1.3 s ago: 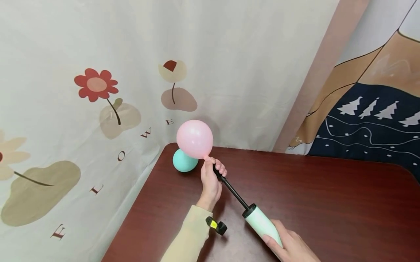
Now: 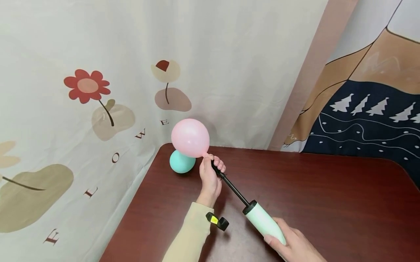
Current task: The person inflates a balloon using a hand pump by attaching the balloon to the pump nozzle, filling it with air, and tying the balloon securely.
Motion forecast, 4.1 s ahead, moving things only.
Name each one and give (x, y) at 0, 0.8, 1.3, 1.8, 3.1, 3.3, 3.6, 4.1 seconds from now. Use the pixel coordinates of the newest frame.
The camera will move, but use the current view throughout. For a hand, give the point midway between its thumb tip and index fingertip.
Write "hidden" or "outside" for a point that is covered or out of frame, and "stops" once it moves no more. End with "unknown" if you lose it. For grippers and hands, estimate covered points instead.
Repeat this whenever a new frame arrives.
pink balloon: (190, 138) (209, 142) (193, 141) (194, 140) (211, 143) (206, 141) (194, 137) (194, 138)
mint green hand pump: (260, 219) (254, 209) (252, 212) (258, 217) (250, 207) (252, 210) (256, 217) (274, 216)
left hand: (207, 159) (223, 169) (209, 160) (207, 159) (217, 164) (216, 162) (207, 156) (207, 157)
right hand: (260, 230) (246, 215) (249, 220) (258, 229) (244, 215) (246, 216) (250, 223) (269, 223)

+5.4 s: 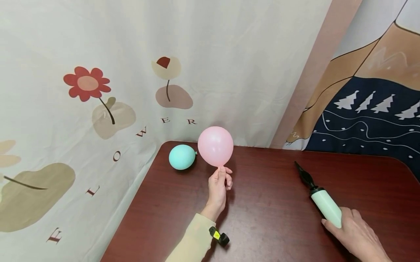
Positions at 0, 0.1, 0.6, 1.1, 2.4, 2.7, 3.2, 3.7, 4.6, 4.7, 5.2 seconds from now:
pink balloon: (215, 146) (216, 147) (219, 148) (233, 151) (251, 160) (248, 159) (250, 161) (243, 168) (231, 187) (230, 187) (224, 177)
mint green hand pump: (329, 210) (329, 210) (329, 211) (335, 216) stops
left hand: (222, 170) (222, 170) (225, 172) (236, 178) (254, 197) (256, 198) (253, 195) (259, 190) (253, 194) (251, 193) (248, 184)
right hand: (328, 220) (328, 219) (324, 207) (276, 191) (248, 188) (248, 186) (254, 185) (254, 192) (250, 196) (251, 196) (256, 195)

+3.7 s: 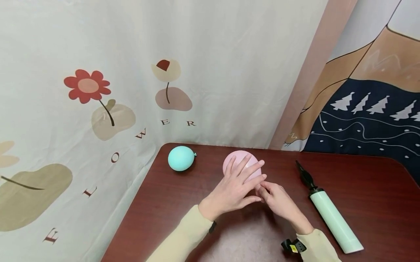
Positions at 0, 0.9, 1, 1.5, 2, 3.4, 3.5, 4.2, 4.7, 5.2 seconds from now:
pink balloon: (241, 169) (230, 187) (229, 187) (223, 178) (223, 175) (230, 198) (231, 203) (248, 209) (240, 193) (238, 187)
left hand: (257, 190) (252, 194) (250, 194) (247, 184) (243, 183) (253, 199) (255, 204) (251, 180) (251, 171) (255, 181)
right hand: (253, 192) (248, 196) (250, 196) (255, 195) (259, 190) (282, 171) (279, 168) (254, 176) (255, 188) (257, 188)

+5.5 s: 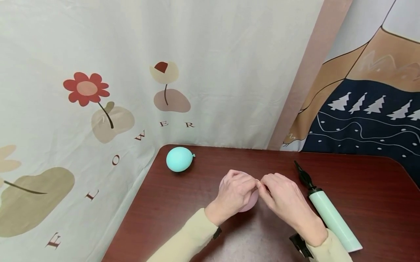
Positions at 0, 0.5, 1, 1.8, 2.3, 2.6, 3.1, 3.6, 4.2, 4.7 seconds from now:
pink balloon: (240, 191) (250, 213) (250, 220) (246, 226) (249, 226) (254, 226) (257, 226) (259, 220) (260, 212) (262, 212)
left hand: (249, 185) (251, 186) (248, 185) (248, 192) (249, 195) (253, 198) (260, 201) (257, 191) (257, 187) (259, 183)
right hand: (256, 188) (254, 179) (248, 183) (251, 193) (253, 194) (257, 197) (263, 204) (262, 196) (260, 186) (266, 182)

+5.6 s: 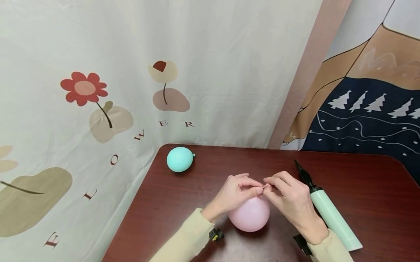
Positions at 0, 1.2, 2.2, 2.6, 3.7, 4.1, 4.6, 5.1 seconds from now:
pink balloon: (249, 210) (247, 216) (256, 212) (259, 215) (251, 194) (252, 190) (253, 192) (254, 181)
left hand: (258, 190) (254, 197) (252, 185) (251, 182) unknown
right hand: (263, 183) (257, 188) (256, 184) (255, 182) (259, 179) (246, 184) (250, 181) (257, 170)

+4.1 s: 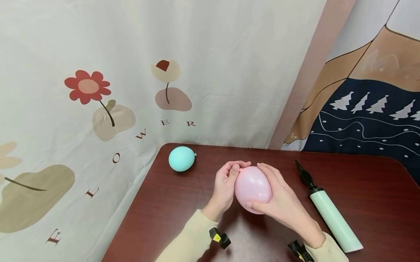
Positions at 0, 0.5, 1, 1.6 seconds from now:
pink balloon: (254, 190) (255, 192) (256, 180) (228, 168)
left hand: (236, 164) (237, 167) (236, 178) (221, 168)
right hand: (248, 183) (252, 180) (258, 170) (263, 168)

